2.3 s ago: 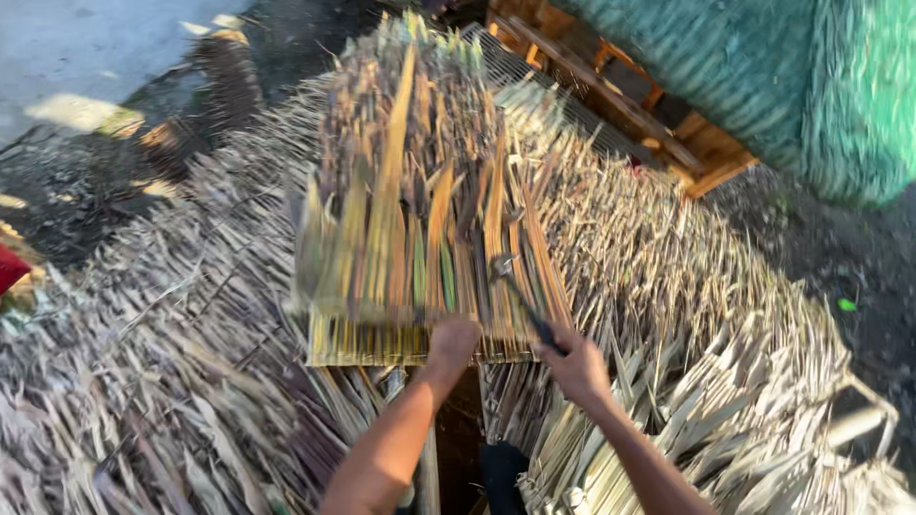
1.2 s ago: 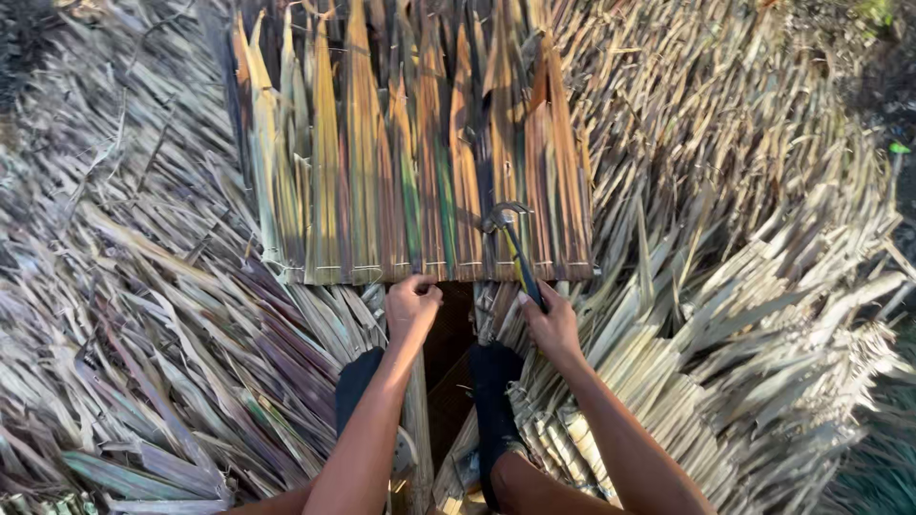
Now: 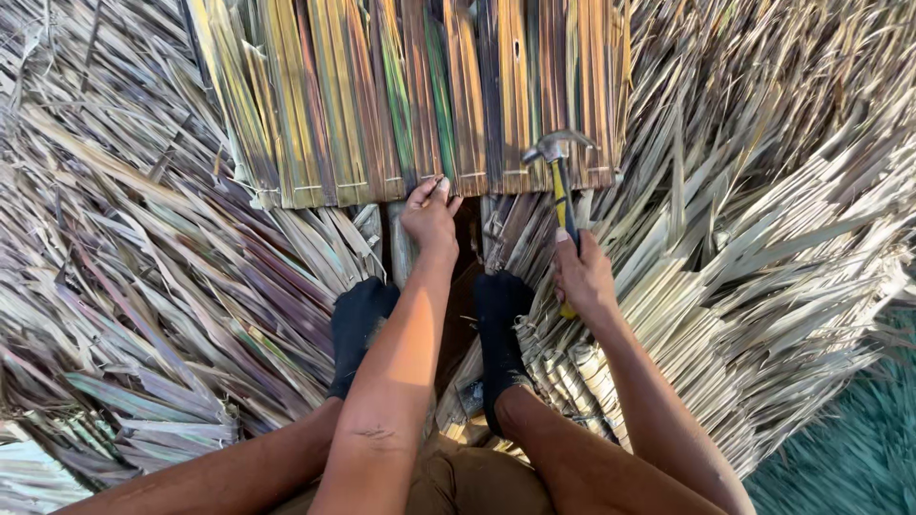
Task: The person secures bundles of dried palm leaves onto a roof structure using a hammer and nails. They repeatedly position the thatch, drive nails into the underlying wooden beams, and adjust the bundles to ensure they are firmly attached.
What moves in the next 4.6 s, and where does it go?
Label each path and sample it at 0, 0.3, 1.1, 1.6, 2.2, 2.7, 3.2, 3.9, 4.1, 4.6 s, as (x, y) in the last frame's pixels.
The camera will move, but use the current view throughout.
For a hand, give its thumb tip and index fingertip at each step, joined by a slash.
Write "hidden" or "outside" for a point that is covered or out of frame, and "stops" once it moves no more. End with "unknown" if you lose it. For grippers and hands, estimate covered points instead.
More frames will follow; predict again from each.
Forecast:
claw hammer with yellow and black handle: (563, 205) (530, 214) (547, 207) (533, 216) (533, 209) (538, 207) (537, 226) (553, 236) (547, 240) (565, 228)
left hand: (442, 182)/(438, 177) (439, 189)/(436, 182) (485, 189)/(485, 190) (481, 194)/(484, 192) (481, 189)/(484, 189) (452, 192)/(448, 192) (456, 185)/(443, 187) (458, 187)/(445, 190) (457, 188)/(446, 196) (450, 190)/(437, 198)
right hand: (556, 234)/(559, 257) (539, 249)/(555, 258) (550, 255)/(558, 266) (543, 262)/(551, 276) (549, 249)/(560, 268) (551, 241)/(562, 263) (542, 277)/(556, 277) (560, 279)/(574, 286) (554, 274)/(562, 278) (576, 251)/(579, 262)

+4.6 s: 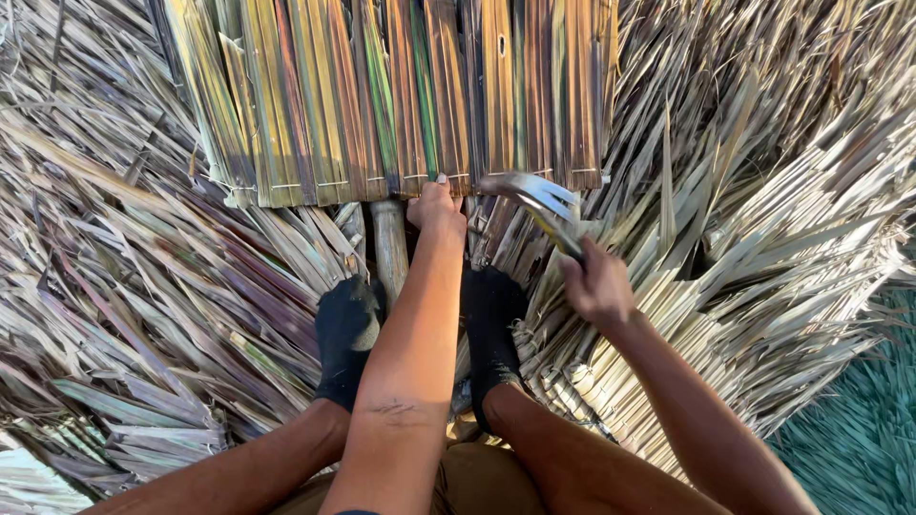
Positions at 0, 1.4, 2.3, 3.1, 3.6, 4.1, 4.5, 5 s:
claw hammer with yellow and black handle: (551, 223) (618, 192) (534, 178) (508, 187) (552, 199) (446, 240) outside outside
left hand: (438, 183)/(425, 192) (442, 176)/(453, 192) (440, 165)/(466, 208) (442, 174)/(468, 214) (444, 175)/(468, 214) (220, 143)/(241, 173) outside outside
right hand: (563, 248)/(567, 258) (607, 275)/(594, 285) (539, 248)/(519, 266) (518, 253)/(516, 276) (529, 272)/(532, 285) (496, 304)/(520, 310) outside outside

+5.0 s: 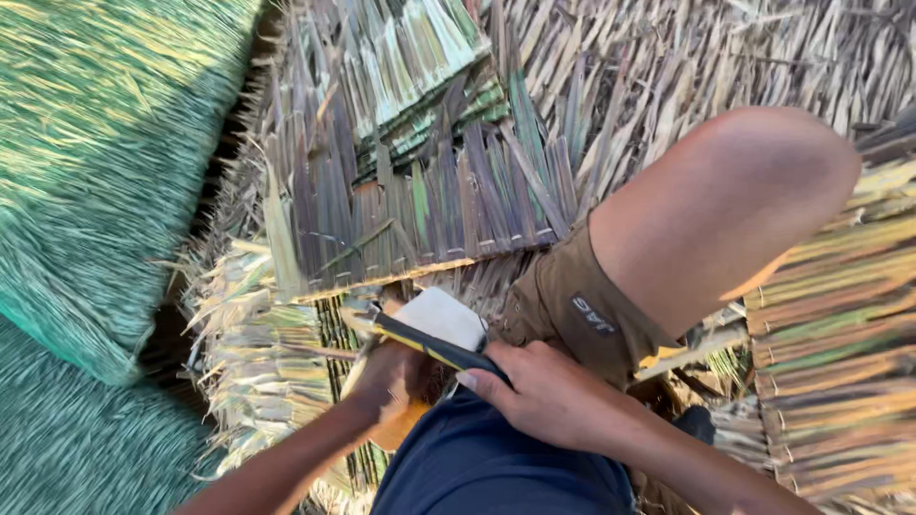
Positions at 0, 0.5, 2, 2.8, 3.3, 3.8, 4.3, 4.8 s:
claw hammer with yellow and black handle: (429, 343) (549, 260) (814, 360) (767, 365) (780, 364) (872, 386) outside (816, 377)
left hand: (427, 363)/(434, 341) (462, 416)/(484, 400) (768, 305)/(770, 308) (742, 248)/(734, 236) (719, 249)/(711, 238) (728, 245)/(696, 228) (724, 245)/(697, 227) (733, 247)/(709, 233)
right hand: (462, 375)/(493, 378) (630, 344)/(634, 348) (787, 372)/(761, 386) (747, 378)/(731, 394) (755, 383)/(733, 396) (807, 389)/(781, 391) (849, 406)/(811, 396) (804, 373)/(782, 379)

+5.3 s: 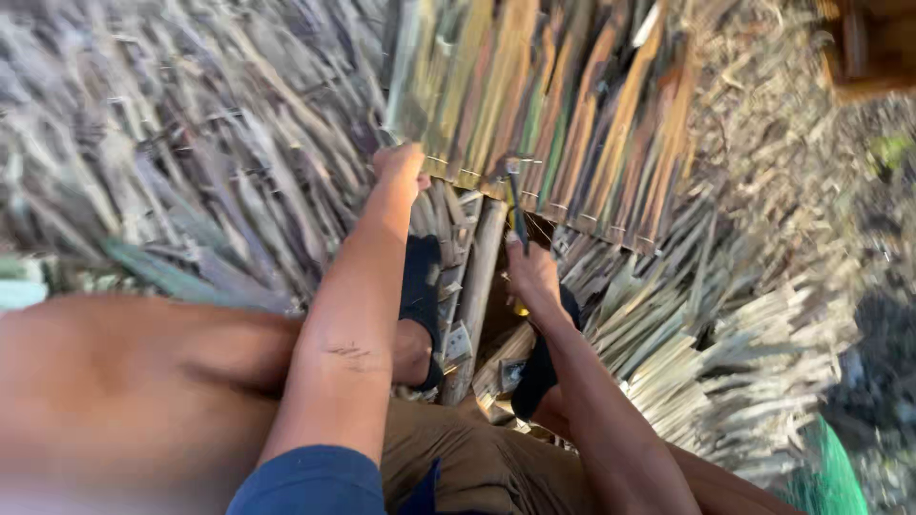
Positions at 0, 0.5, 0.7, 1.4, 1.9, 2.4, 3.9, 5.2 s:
claw hammer with yellow and black handle: (517, 215) (14, 363) outside outside outside outside (267, 17) (755, 147)
dark purple-green palm thatch panel: (209, 355) (209, 355) (209, 355) (209, 355) (237, 379) (233, 383) outside (601, 61)
left hand: (419, 141)/(413, 144) outside/(0, 495) outside outside outside outside outside (584, 293)/(593, 290)
right hand: (511, 232)/(517, 253) (191, 490)/(231, 467) outside outside outside outside (417, 299)/(457, 204) (717, 146)/(714, 142)

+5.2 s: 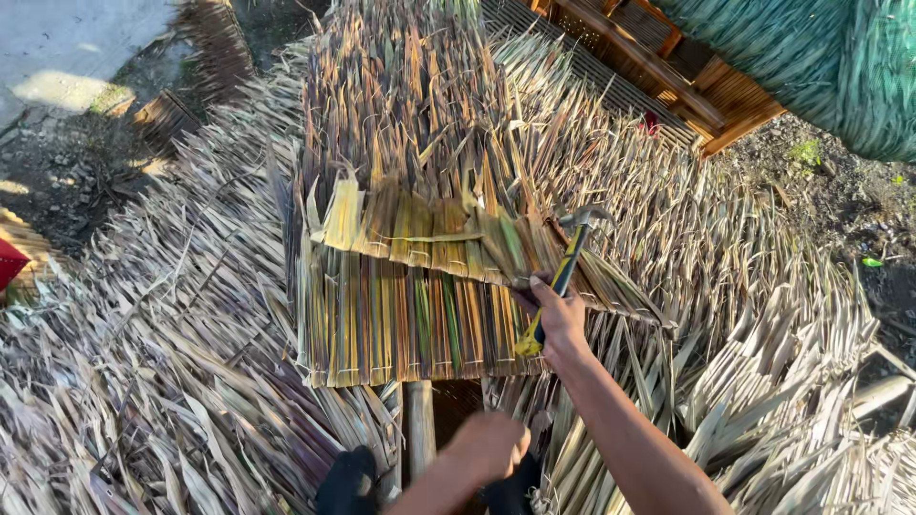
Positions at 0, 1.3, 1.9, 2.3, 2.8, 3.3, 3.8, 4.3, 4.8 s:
claw hammer with yellow and black handle: (564, 272) (517, 363) (503, 349) (498, 334) (525, 320) (513, 411) (515, 386) (477, 371) (468, 372)
dark purple-green palm thatch panel: (465, 236) (429, 316) (429, 294) (427, 286) (401, 254) (414, 316) stops
left hand: (506, 453)/(515, 446) (416, 390)/(417, 386) (418, 383)/(414, 379) (413, 367)/(410, 366) (414, 311)/(410, 307) (415, 391)/(416, 386) stops
right hand: (535, 283)/(534, 280) (515, 390)/(528, 378) (518, 379)/(524, 359) (518, 372)/(523, 351) (522, 349)/(536, 331) (518, 423)/(519, 428) (523, 416)/(532, 413) (479, 384)/(494, 384) (460, 408)/(471, 417)

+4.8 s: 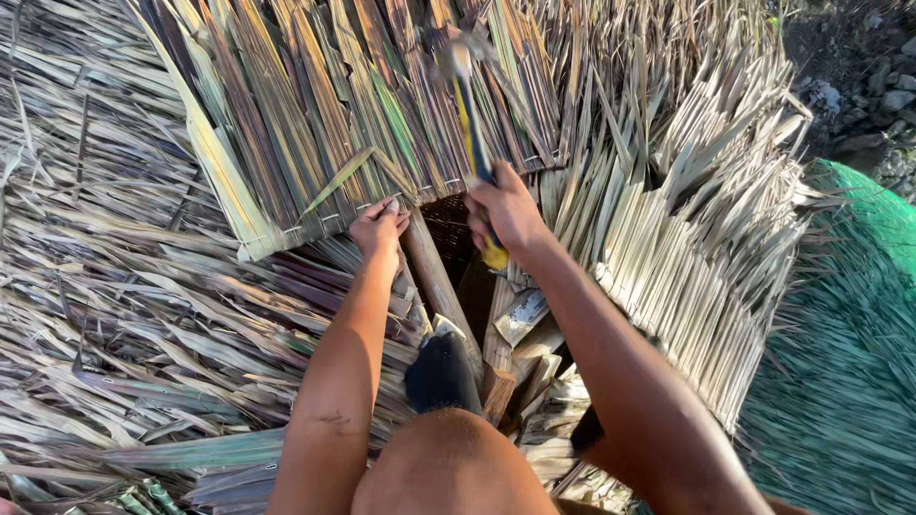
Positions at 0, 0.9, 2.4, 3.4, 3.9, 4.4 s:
claw hammer with yellow and black handle: (474, 136) (571, 348) (512, 196) (521, 192) (507, 199) (506, 204)
dark purple-green palm thatch panel: (372, 122) (394, 127) (401, 129) (390, 102) stops
left hand: (394, 205)/(393, 200) (407, 200)/(406, 198) (472, 175)/(468, 169) (473, 183)/(476, 182) (464, 192)/(462, 192) (447, 195)/(443, 196)
right hand: (474, 176)/(485, 185) (569, 378)/(564, 394) (509, 214)/(521, 229) (519, 226)/(525, 242) (509, 229)/(517, 241) (508, 236)/(518, 248)

